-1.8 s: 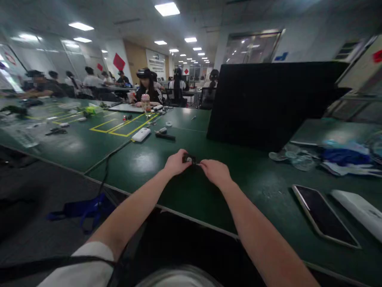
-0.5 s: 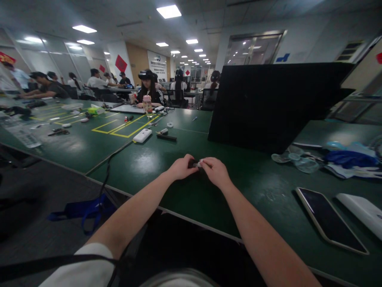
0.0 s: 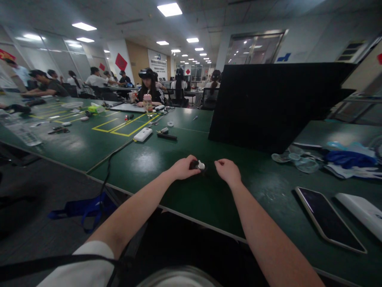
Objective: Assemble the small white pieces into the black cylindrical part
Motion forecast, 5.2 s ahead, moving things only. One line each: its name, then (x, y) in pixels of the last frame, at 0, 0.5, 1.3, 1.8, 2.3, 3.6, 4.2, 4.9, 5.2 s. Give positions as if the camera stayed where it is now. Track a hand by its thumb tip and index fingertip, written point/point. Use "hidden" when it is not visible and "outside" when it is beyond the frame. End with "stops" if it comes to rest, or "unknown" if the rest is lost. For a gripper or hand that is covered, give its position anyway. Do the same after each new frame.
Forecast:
black cylindrical part: (194, 165) (164, 150) (142, 145) (168, 139) (215, 168) (192, 150) (201, 162) (204, 165) (204, 164)
small white round disc: hidden hidden (159, 153) (159, 153) (159, 153) (159, 153) (209, 160) (210, 165) hidden
small white nozzle-shaped piece: (201, 166) (171, 150) (168, 149) (168, 149) hidden hidden hidden hidden hidden
left hand: (199, 172)/(198, 162) (168, 154)/(163, 146) (146, 147)/(139, 141) (170, 140)/(165, 138) (219, 174)/(214, 164) (194, 152)/(188, 146) (203, 166)/(201, 157) (207, 172)/(207, 161) (208, 171)/(206, 161)
right hand: (216, 162)/(216, 164) (213, 165)/(214, 166) (211, 165)/(213, 167) (212, 166)/(213, 168) (230, 151)/(225, 158) (206, 174)/(206, 170) (212, 160)/(209, 161) (207, 166)/(209, 159) (213, 154)/(208, 159)

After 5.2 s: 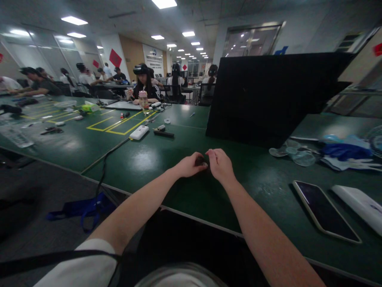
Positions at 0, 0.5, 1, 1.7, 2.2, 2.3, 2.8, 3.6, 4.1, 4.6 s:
black cylindrical part: (201, 160) (201, 160) (199, 158) (197, 157) (156, 148) (141, 144) (127, 141) (157, 137) (180, 145) (211, 153)
small white round disc: hidden hidden hidden (200, 159) (176, 158) (170, 157) (148, 156) stops
small white nozzle-shaped piece: hidden hidden (211, 157) (206, 159) (163, 149) (149, 145) (138, 147) hidden hidden hidden
left hand: (205, 167)/(203, 157) (206, 166)/(204, 157) (206, 163)/(203, 156) (201, 162)/(199, 153) (161, 152)/(157, 143) (146, 149)/(141, 139) (129, 145)/(128, 136) (160, 138)/(154, 134) (183, 144)/(178, 139) (216, 156)/(211, 150)
right hand: (210, 150)/(205, 154) (210, 149)/(207, 156) (204, 153)/(206, 153) (208, 151)/(214, 163) (210, 150)/(212, 165) (210, 151)/(212, 166) (208, 153)/(210, 168) (206, 154)/(209, 169) (206, 152)/(209, 167) (214, 154)/(215, 162)

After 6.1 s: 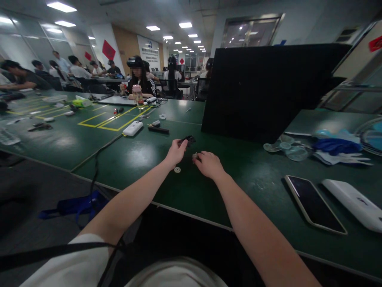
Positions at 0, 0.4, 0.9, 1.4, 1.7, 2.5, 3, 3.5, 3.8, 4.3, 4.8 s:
black cylindrical part: (187, 142) (189, 143) (188, 141) (184, 136) (192, 152) (193, 157) (193, 154) (193, 155) (193, 153) stops
small white round disc: (177, 170) (181, 169) (185, 168) (190, 167) (201, 151) (197, 157) (196, 156) (194, 155) (193, 154) (195, 152) (195, 152)
small white nozzle-shaped piece: (195, 156) hidden hidden hidden hidden hidden (204, 153) (203, 155) (203, 153) (204, 149) (204, 148)
left hand: (186, 139)/(183, 139) (186, 140)/(185, 141) (182, 138)/(184, 140) (183, 136)/(180, 135) (196, 157)/(194, 147) (198, 165)/(198, 153) (197, 161)/(194, 151) (197, 160)/(195, 150) (198, 158)/(194, 149) stops
right hand: (193, 159)/(196, 157) (188, 169)/(186, 160) (179, 173)/(182, 164) (186, 168)/(188, 164) (201, 149)/(203, 151) (198, 158)/(201, 154) (201, 157)/(201, 149) (202, 157)/(201, 150) (202, 154)/(202, 152) (202, 150)/(202, 148) (201, 150)/(201, 149)

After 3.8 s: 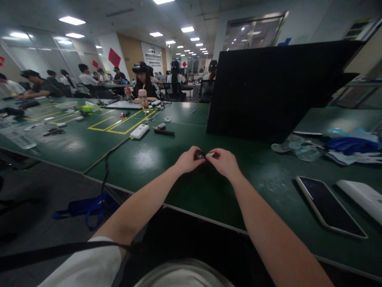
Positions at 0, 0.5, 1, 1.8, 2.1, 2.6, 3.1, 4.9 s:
black cylindrical part: (199, 155) (200, 152) (199, 152) (200, 151) (199, 152) (200, 153) (201, 154) (131, 139)
small white round disc: (200, 156) (201, 154) (202, 153) hidden hidden hidden (202, 155) (140, 149)
small white nozzle-shaped piece: (209, 155) (210, 150) (210, 149) (208, 150) (207, 151) (207, 152) (210, 155) (149, 148)
left hand: (204, 160)/(201, 151) (206, 158)/(201, 149) (206, 158)/(201, 149) (206, 155)/(202, 148) (207, 157)/(202, 149) (206, 157)/(201, 149) (206, 158)/(202, 149) (137, 135)/(134, 136)
right hand: (208, 156)/(208, 154) (209, 152)/(209, 150) (208, 152)/(208, 151) (209, 151)/(207, 150) (208, 151)/(211, 150) (207, 152)/(210, 155) (223, 141)/(216, 149) (206, 151)/(205, 156)

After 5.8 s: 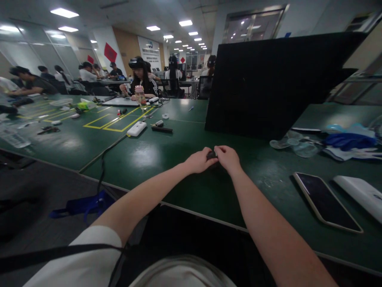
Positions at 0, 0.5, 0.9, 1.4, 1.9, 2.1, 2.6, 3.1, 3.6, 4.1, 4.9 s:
black cylindrical part: (211, 155) (203, 154) (188, 142) (188, 144) (193, 151) (194, 154) (195, 155) (192, 151) (191, 150) (192, 150) (194, 155)
small white round disc: hidden hidden hidden (202, 163) (203, 154) (200, 156) (198, 155) (194, 153) (191, 151) hidden hidden
small white nozzle-shaped piece: hidden hidden hidden hidden hidden hidden hidden hidden (213, 158) (201, 149) (201, 153)
left hand: (216, 159)/(212, 152) (209, 156)/(206, 152) (196, 143)/(189, 140) (195, 148)/(189, 140) (196, 156)/(195, 144) (199, 160)/(198, 148) (199, 164)/(200, 152) (195, 157)/(193, 148) (192, 153)/(188, 145) (198, 156)/(194, 148) (197, 160)/(199, 151)
right hand: (216, 144)/(215, 150) (208, 145)/(209, 141) (202, 155)/(201, 156) (197, 166)/(200, 163) (203, 154)/(205, 155) (201, 155)/(201, 156) (200, 156)/(201, 154) (204, 158)/(208, 151) (213, 159)/(211, 155) (200, 152)/(201, 148) (200, 158)/(201, 153)

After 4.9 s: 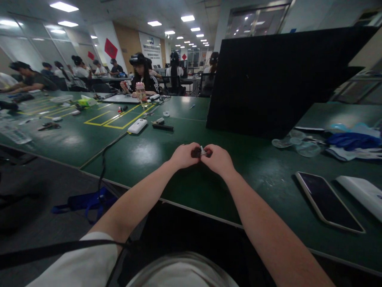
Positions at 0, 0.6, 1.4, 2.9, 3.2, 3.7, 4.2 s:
black cylindrical part: (196, 153) (196, 151) (195, 148) (195, 153) (180, 148) (146, 147) hidden
small white round disc: hidden hidden hidden hidden (183, 150) (165, 154) (147, 158)
small white nozzle-shaped piece: (202, 151) (205, 148) (204, 150) (202, 153) (190, 150) (169, 149) (148, 148)
left hand: (199, 158)/(200, 149) (201, 156)/(197, 148) (202, 154)/(198, 145) (202, 158)/(199, 149) (185, 154)/(183, 145) (146, 152)/(152, 144) unknown
right hand: (202, 156)/(203, 151) (204, 151)/(204, 147) (205, 148)/(204, 150) (201, 153)/(202, 151) (200, 148)/(201, 149) stops

